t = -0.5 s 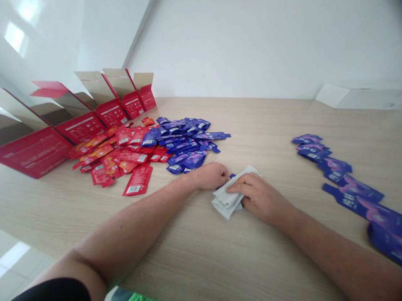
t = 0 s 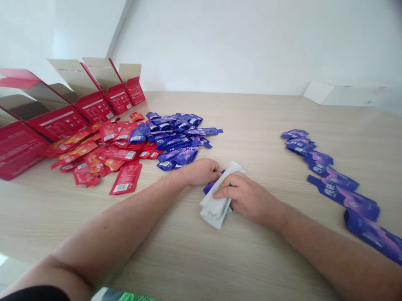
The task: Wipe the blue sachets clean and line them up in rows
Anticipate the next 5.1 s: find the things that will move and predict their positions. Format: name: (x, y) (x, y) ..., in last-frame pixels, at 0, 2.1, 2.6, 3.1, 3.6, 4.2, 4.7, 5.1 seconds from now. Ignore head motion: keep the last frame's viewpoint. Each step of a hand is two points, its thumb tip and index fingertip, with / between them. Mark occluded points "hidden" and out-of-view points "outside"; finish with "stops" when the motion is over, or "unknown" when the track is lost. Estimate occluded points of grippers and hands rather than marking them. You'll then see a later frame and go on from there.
folded white wipe: (219, 201) hidden hidden (227, 177) (252, 149) (224, 185) (222, 189) (220, 197)
blue sachet: (345, 197) (345, 197) (336, 190) (299, 147) (216, 179) (209, 203) (224, 169) (220, 171)
left hand: (218, 176)/(217, 181) (342, 189)/(346, 187) (336, 197)/(339, 179) (306, 142)/(299, 143) (225, 169)/(216, 171) (219, 177)/(217, 182) stops

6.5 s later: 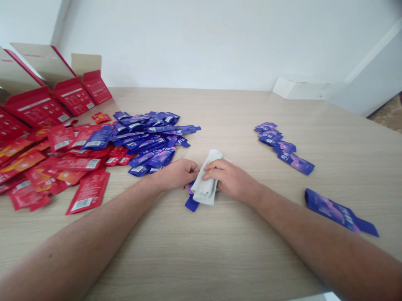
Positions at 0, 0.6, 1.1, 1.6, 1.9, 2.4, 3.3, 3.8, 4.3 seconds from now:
folded white wipe: (207, 180) (234, 144) (223, 155) (207, 178) (205, 182) (196, 199) (202, 187) (205, 180) (201, 191)
blue sachet: (192, 199) (200, 153) (202, 180) (192, 196) (193, 199) (196, 188) (202, 170) (192, 202) (185, 204)
left hand: (200, 179)/(198, 182) (193, 163)/(190, 168) (203, 194)/(194, 173) (194, 181)/(193, 184) (195, 179)/(194, 184) (195, 181)/(196, 186) stops
right hand: (217, 180)/(203, 182) (238, 149)/(233, 142) (234, 157)/(225, 151) (218, 176)/(205, 175) (210, 185)/(200, 188) (205, 193)/(197, 196) (210, 187)/(197, 190) (213, 182)/(203, 183) (210, 185)/(202, 186)

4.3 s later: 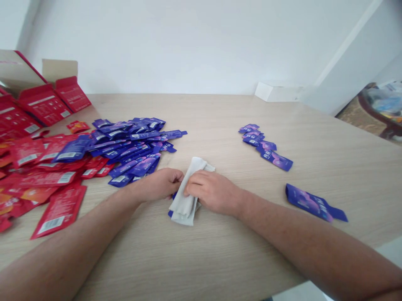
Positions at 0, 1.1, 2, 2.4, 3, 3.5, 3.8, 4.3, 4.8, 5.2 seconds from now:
folded white wipe: (187, 196) (190, 187) (183, 205) (184, 200) (182, 206) (187, 195) (188, 193) (183, 208) (189, 192) (186, 202)
blue sachet: (171, 212) (176, 209) (175, 194) (188, 174) stops
right hand: (196, 189)/(188, 191) (197, 188)/(189, 189) (191, 199)/(187, 199) (192, 199)/(187, 199) (193, 199)/(186, 200) (195, 196)/(186, 197) (196, 195)/(187, 196) (195, 199)/(186, 201) (197, 193)/(188, 194) (197, 195)/(187, 196)

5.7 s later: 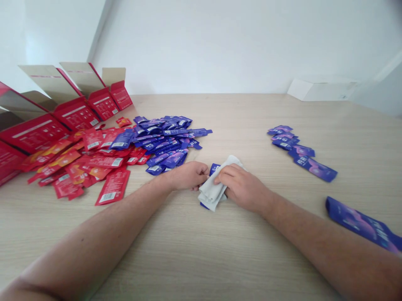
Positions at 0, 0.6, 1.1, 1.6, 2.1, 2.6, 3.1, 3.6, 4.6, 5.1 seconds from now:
folded white wipe: (215, 187) (211, 194) (222, 171) (221, 174) (220, 177) (218, 167) (218, 168) (221, 171) (242, 150) (210, 189)
blue sachet: (214, 170) (214, 170) (206, 184) (175, 164) (183, 164) hidden hidden hidden hidden hidden
blue sachet: (364, 225) (364, 225) (364, 225) (364, 225) (364, 225) (364, 225) (362, 216) (282, 138) (214, 185) (199, 182)
left hand: (209, 181)/(207, 184) (210, 181)/(207, 184) (203, 174)/(202, 177) (172, 149)/(171, 151) (186, 158)/(181, 158) (365, 215)/(352, 202) (356, 226)/(345, 202) (304, 140)/(285, 132) (216, 178)/(214, 178) (214, 174)/(212, 178)
right hand: (223, 190)/(214, 189) (222, 192)/(213, 191) (235, 170)/(226, 167) (235, 171)/(226, 168) (232, 173)/(224, 170) (225, 169)/(224, 163) (226, 169)/(223, 164) (231, 167)/(227, 162) (249, 154)/(247, 149) (223, 188)/(212, 188)

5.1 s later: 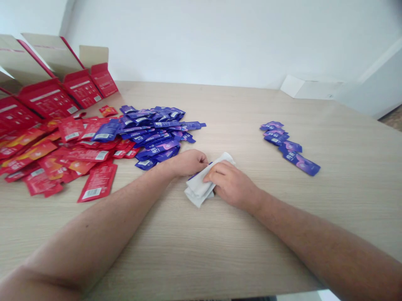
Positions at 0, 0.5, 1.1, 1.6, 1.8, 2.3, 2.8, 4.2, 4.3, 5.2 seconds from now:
folded white wipe: (203, 184) (201, 187) (200, 190) (204, 185) (203, 186) (203, 186) (207, 178) (205, 181) (199, 192) (207, 178)

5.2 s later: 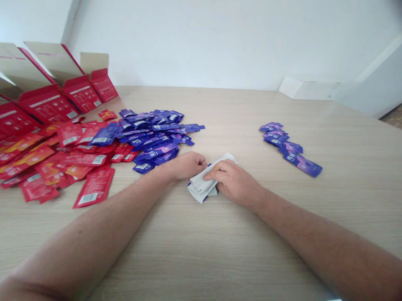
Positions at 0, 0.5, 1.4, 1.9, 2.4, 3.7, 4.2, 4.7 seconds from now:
folded white wipe: (205, 181) (199, 194) (204, 183) (199, 191) (203, 185) (231, 145) (227, 150) (216, 167)
blue sachet: (190, 183) (192, 182) (190, 183) (192, 181) (208, 166) (220, 163) (209, 172) (203, 181)
left hand: (207, 171)/(204, 175) (208, 172)/(205, 175) (208, 170)/(204, 175) (207, 171)/(205, 175) (206, 171)/(204, 174) (209, 171)/(211, 173) (208, 188)/(200, 167) (202, 172)/(201, 174)
right hand: (215, 184)/(203, 183) (211, 189)/(201, 190) (214, 184)/(203, 183) (212, 188)/(201, 188) (213, 186)/(202, 185) (241, 150)/(234, 143) (239, 153)/(229, 147) (230, 164)/(218, 159)

